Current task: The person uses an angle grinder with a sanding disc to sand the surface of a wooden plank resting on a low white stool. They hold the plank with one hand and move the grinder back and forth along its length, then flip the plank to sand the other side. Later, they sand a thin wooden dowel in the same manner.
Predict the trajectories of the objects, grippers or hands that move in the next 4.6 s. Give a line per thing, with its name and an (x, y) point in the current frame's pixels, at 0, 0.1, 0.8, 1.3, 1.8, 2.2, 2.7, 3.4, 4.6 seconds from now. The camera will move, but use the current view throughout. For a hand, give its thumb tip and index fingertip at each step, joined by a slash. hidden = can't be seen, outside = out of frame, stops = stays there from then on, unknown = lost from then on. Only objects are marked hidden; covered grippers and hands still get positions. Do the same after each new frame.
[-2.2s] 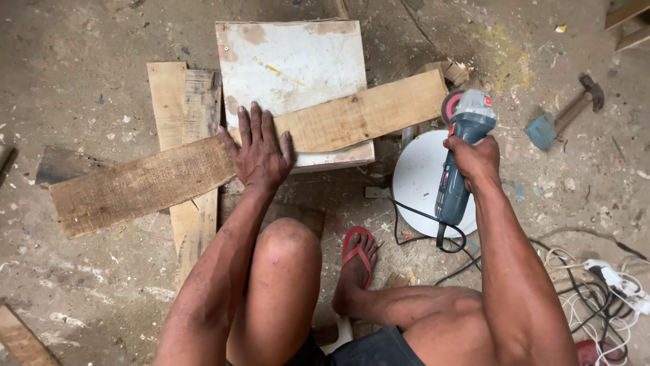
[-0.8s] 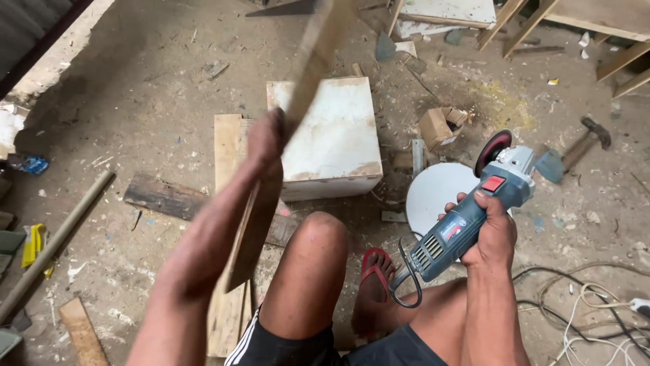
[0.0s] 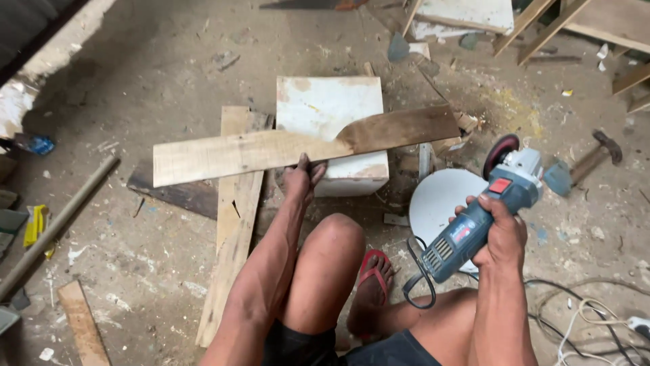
notched wooden plank: (308, 148) (306, 149) (315, 162) stops
blue angle grinder: (480, 216) (470, 210) (375, 180) (398, 167) (374, 170) (414, 150) (405, 153) (393, 158) (387, 161)
left hand: (304, 155)/(297, 165) (305, 161)/(311, 174) (324, 178)/(299, 147) (323, 183)/(304, 148) stops
right hand: (484, 197)/(481, 200) (470, 193)/(472, 196) (360, 184)/(379, 171) (374, 162)/(396, 158) (355, 172)/(375, 160) (397, 145)/(405, 148) (386, 145)/(399, 147) (376, 158)/(390, 152) (369, 159)/(387, 153)

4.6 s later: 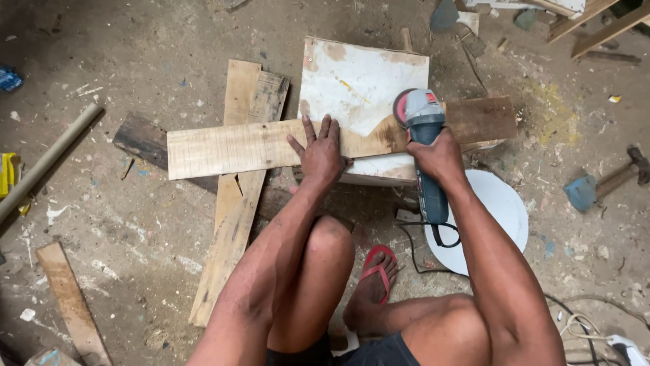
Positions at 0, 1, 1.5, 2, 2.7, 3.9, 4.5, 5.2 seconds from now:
blue angle grinder: (428, 150) (433, 167) (418, 167) (418, 170) (456, 142) (426, 165) (431, 163) (415, 173)
right hand: (408, 147)/(427, 141) (410, 169)/(430, 159) (398, 168)/(418, 155) (397, 174)/(417, 160) (441, 136)/(450, 137) (403, 167)/(425, 158) (408, 162)/(429, 154) (394, 174)/(414, 160)

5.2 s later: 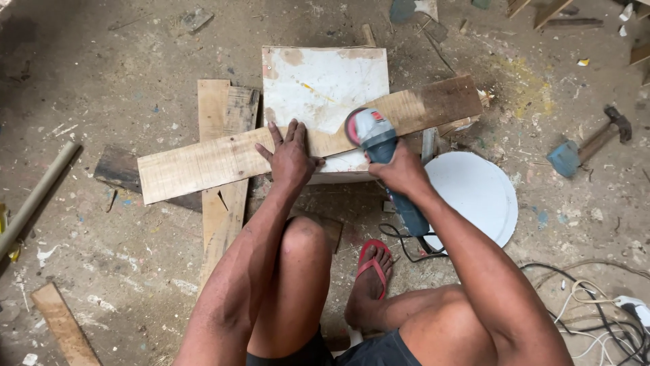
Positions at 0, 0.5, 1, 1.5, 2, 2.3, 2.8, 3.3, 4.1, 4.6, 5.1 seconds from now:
notched wooden plank: (312, 143) (313, 142) (311, 142) (312, 143) (310, 143) (312, 143) (312, 144) (311, 143) (299, 163) (276, 183) (277, 182)
blue angle grinder: (387, 166) (442, 159) (423, 166) (419, 167) (443, 159) (395, 164) (428, 150) (444, 145) (463, 166) (385, 168) (450, 144)
left hand: (323, 165)/(301, 126) (324, 163)/(302, 124) (321, 163)/(301, 125) (321, 163)/(302, 125) (318, 164)/(300, 124) (319, 163)/(301, 125) (320, 165)/(301, 126) (322, 164)/(302, 125) (324, 175)/(325, 151) (305, 188)/(316, 161) (303, 188)/(316, 161)
right hand: (366, 169)/(385, 152) (421, 158)/(436, 153) (403, 167)/(424, 155) (396, 169)/(417, 158) (418, 159)/(436, 154) (373, 167)/(395, 151) (405, 144)/(415, 147) (421, 144)/(435, 141) (446, 164)/(464, 158) (366, 169)/(388, 157) (430, 143)/(448, 140)

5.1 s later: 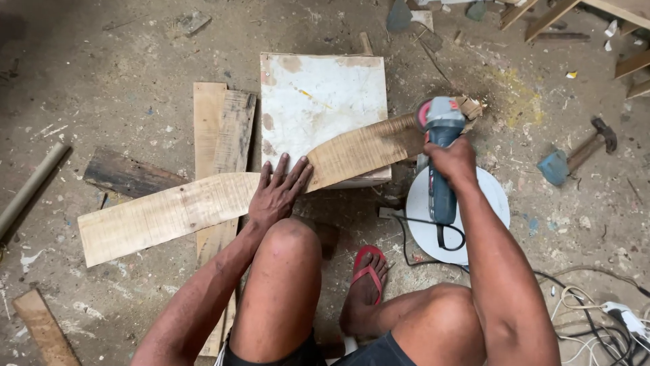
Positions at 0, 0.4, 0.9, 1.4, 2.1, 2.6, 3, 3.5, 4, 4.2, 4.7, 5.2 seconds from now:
blue angle grinder: (443, 156) (448, 151) (447, 152) (410, 158) (444, 146) (452, 143) (442, 148) (384, 167) (410, 160) (441, 149) (430, 156) (411, 162)
right hand: (424, 153)/(441, 151) (430, 148)/(449, 146) (429, 149)/(442, 149) (392, 154)/(411, 143) (425, 141)/(444, 138) (436, 138)/(453, 138) (423, 144)/(440, 143) (360, 166)/(380, 156) (385, 157)/(403, 152) (420, 146)/(438, 143) (408, 155)/(423, 151) (384, 155)/(406, 150)

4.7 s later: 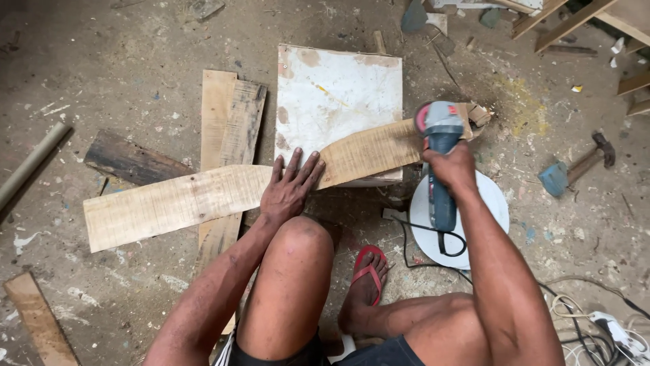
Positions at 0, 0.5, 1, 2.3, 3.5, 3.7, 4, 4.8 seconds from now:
blue angle grinder: (443, 161) (425, 165) (456, 166) (461, 160) (463, 160) (475, 168) (493, 178) (441, 181)
right hand: (422, 158)/(436, 155) (399, 157)/(420, 153) (435, 164)/(451, 160) (443, 154)/(460, 152) (444, 152)/(458, 153) (454, 160)/(473, 163) (484, 167)/(488, 171) (421, 180)/(443, 173)

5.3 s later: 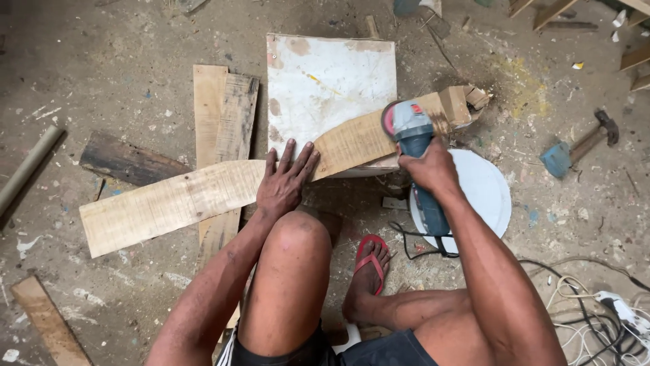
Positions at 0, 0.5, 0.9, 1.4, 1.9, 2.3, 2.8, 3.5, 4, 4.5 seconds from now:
blue angle grinder: (419, 162) (434, 161) (459, 157) (479, 159) (458, 146) (468, 150) (474, 169) (450, 168) (461, 170) (463, 173)
right hand: (397, 159)/(420, 151) (413, 159)/(431, 153) (438, 150)/(458, 148) (457, 153)/(477, 156) (439, 140)/(455, 141) (450, 144)/(462, 146) (456, 163)/(475, 163) (427, 168)/(449, 160) (444, 168)/(465, 161) (445, 171)/(464, 165)

